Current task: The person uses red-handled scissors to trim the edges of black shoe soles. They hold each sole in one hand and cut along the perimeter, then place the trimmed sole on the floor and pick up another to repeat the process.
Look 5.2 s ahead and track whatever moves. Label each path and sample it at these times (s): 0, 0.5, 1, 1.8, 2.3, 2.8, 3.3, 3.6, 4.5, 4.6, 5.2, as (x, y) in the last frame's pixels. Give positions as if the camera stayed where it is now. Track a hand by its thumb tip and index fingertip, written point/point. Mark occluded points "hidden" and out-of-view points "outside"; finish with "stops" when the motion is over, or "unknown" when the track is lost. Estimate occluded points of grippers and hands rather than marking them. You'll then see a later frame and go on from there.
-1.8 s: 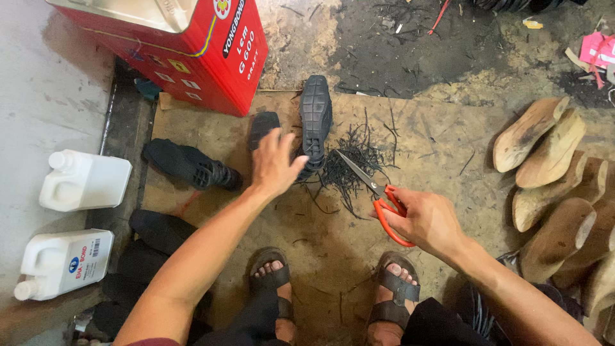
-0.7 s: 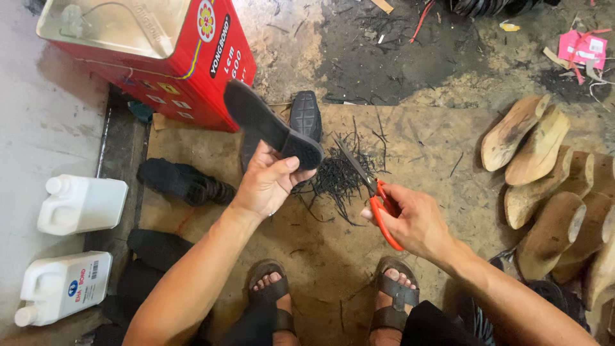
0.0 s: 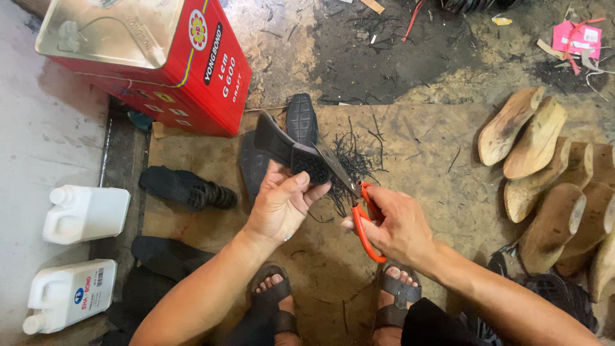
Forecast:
red-handled scissors: (357, 195) (360, 200) (360, 203) (358, 201) (351, 206) (351, 206) (353, 210) (355, 212) (353, 194) (352, 194) (357, 200)
black rubber shoe sole: (288, 150) (268, 137) (256, 143) (253, 145) (273, 157) (283, 164) (297, 174) (306, 184) (307, 179) (311, 183) (310, 184)
left hand: (303, 176)/(296, 147) (293, 178)/(288, 138) (271, 165)/(278, 149) (272, 162)/(275, 151) (294, 178)/(297, 167) (300, 183)/(306, 170) (308, 190)/(316, 180) (319, 204)/(328, 195) (296, 177)/(296, 154) (301, 181)/(302, 159) (305, 190)/(309, 171)
right hand: (345, 224)/(375, 212) (356, 231)/(376, 218) (355, 233)/(374, 215) (354, 231)/(370, 211) (346, 234)/(362, 218) (348, 236)/(361, 215) (349, 234)/(356, 214) (354, 227)/(357, 221) (347, 226)/(374, 212) (344, 225)/(370, 207) (349, 227)/(372, 211)

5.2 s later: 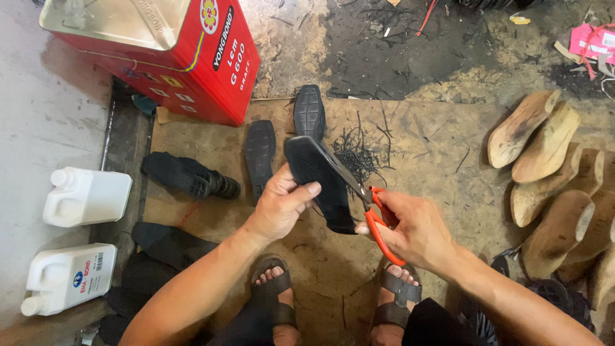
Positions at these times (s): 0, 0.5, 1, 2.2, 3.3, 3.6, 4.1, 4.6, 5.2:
red-handled scissors: (369, 200) (369, 202) (368, 200) (371, 211) (388, 189) (374, 199) (371, 200) (369, 199) (367, 197)
black rubber shoe sole: (321, 182) (320, 186) (317, 187) (309, 198) (306, 163) (274, 146) (275, 148) stops
left hand: (316, 187)/(321, 168) (312, 186)/(321, 168) (311, 189)/(321, 173) (306, 203)/(319, 189) (310, 186)/(314, 159) (283, 168)/(281, 142) stops
right hand: (360, 228)/(383, 212) (363, 231)/(383, 221) (363, 232)/(377, 206) (373, 243)/(396, 227) (370, 221)/(372, 204) (362, 230)/(390, 214) (363, 234)/(387, 214) (359, 231)/(390, 219) (358, 231)/(385, 216)

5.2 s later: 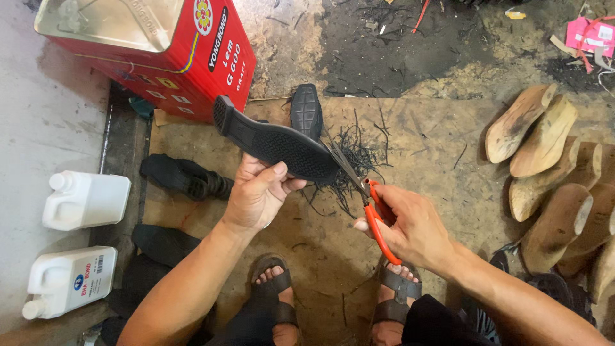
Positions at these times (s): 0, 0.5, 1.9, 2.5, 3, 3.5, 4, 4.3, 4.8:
red-handled scissors: (365, 191) (368, 199) (370, 201) (370, 209) (361, 190) (362, 198) (371, 204) (373, 207) (367, 208)
black rubber shoe sole: (276, 145) (274, 144) (283, 155) (310, 172) (325, 191) (332, 197) (313, 187) (302, 186) (302, 189)
left hand: (281, 166)/(281, 141) (278, 166)/(280, 143) (290, 180)/(294, 156) (271, 152)/(281, 134) (305, 181)/(314, 168) (315, 194)/(324, 175) (303, 190)/(315, 165) (295, 189)/(309, 163) (292, 196)/(309, 169)
right hand: (356, 225)/(383, 211) (361, 230)/(378, 208) (367, 233)/(384, 218) (371, 231)/(373, 227) (353, 228)/(373, 194) (354, 233)/(378, 205) (371, 239)/(399, 222) (378, 236)/(406, 220) (370, 238)/(390, 218)

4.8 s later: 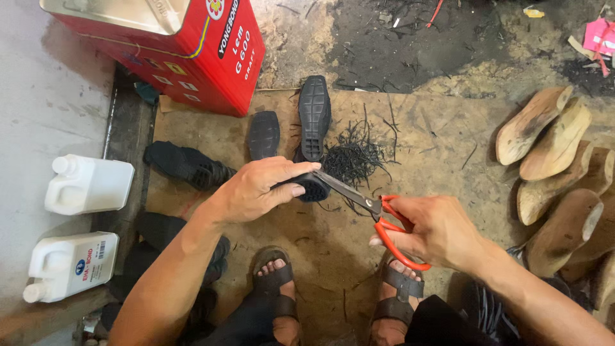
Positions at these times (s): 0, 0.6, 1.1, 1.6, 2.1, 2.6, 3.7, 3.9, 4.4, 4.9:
red-handled scissors: (375, 207) (377, 195) (368, 194) (375, 195) (406, 167) (414, 168) (382, 188) (385, 187) (384, 175) (398, 171)
black rubber shoe sole: (309, 185) (287, 222) (298, 228) (301, 226) (351, 270) hidden (260, 149) (265, 143) stops
black rubber shoe sole: (314, 117) (314, 117) (314, 117) (314, 117) (314, 117) (314, 117) (314, 117) (314, 117) (315, 109) (321, 90)
left hand: (298, 192)/(317, 165) (270, 147)/(319, 147) (285, 160)/(332, 174) (296, 163)/(332, 180) (348, 266)/(369, 259) unknown
right hand: (377, 238)/(398, 218) (378, 220)/(398, 212) (369, 220)/(387, 194) (378, 222)/(396, 202) (397, 184)/(417, 185) (408, 184)/(423, 185) (383, 206)/(394, 198) (386, 205)/(399, 201) (382, 193)/(391, 181) (396, 191)/(405, 183)

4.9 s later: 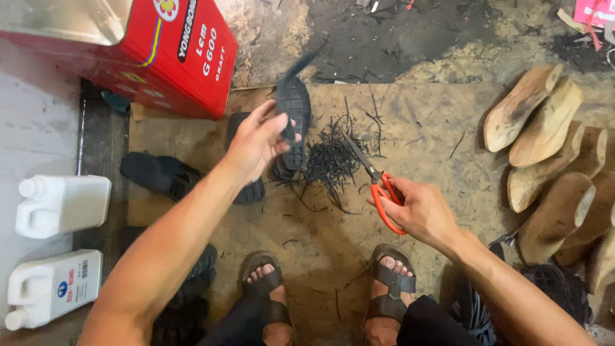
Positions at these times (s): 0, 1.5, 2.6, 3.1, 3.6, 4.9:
red-handled scissors: (376, 177) (357, 208) (354, 208) (356, 206) (350, 208) (355, 199)
black rubber shoe sole: (289, 94) (257, 128) (262, 136) (287, 151) (271, 156) (296, 175)
left hand: (285, 123)/(287, 106) (280, 174)/(284, 150) (281, 175)/(284, 156) (299, 190)/(307, 175) (271, 166)/(274, 150) (292, 184)/(297, 169)
right hand: (375, 200)/(384, 189) (349, 242)/(372, 224) (346, 243)/(369, 223) (348, 235)/(357, 227) (341, 236)/(362, 225) (346, 229)/(355, 219)

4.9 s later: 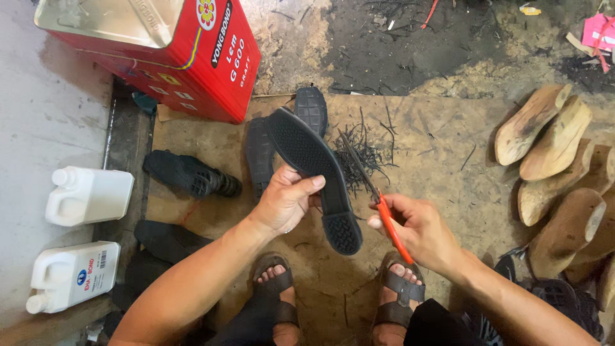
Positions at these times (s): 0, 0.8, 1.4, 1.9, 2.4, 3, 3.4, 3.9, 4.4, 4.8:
red-handled scissors: (378, 198) (372, 195) (371, 196) (379, 202) (373, 199) (380, 187) (391, 175) (405, 165) (421, 154) (403, 173)
black rubber shoe sole: (320, 175) (329, 181) (334, 192) (307, 175) (313, 184) (314, 187) (342, 209) (343, 211) (363, 176) (306, 152)
left hand: (320, 180)/(326, 166) (311, 169)/(314, 147) (320, 183)/(326, 163) (300, 171)/(310, 157) (308, 182)/(321, 168) (310, 184)/(324, 172) (338, 206)/(355, 185) (338, 207)/(351, 172) (351, 240)/(377, 215) (319, 177)/(327, 161)
right hand: (369, 226)/(376, 217) (365, 226)/(389, 213) (363, 229)/(389, 214) (379, 236)/(399, 223) (368, 232)/(393, 214) (376, 218)/(391, 208) (371, 214)/(373, 182) (383, 193)/(388, 170) (386, 200)/(391, 178) (378, 204)/(382, 182)

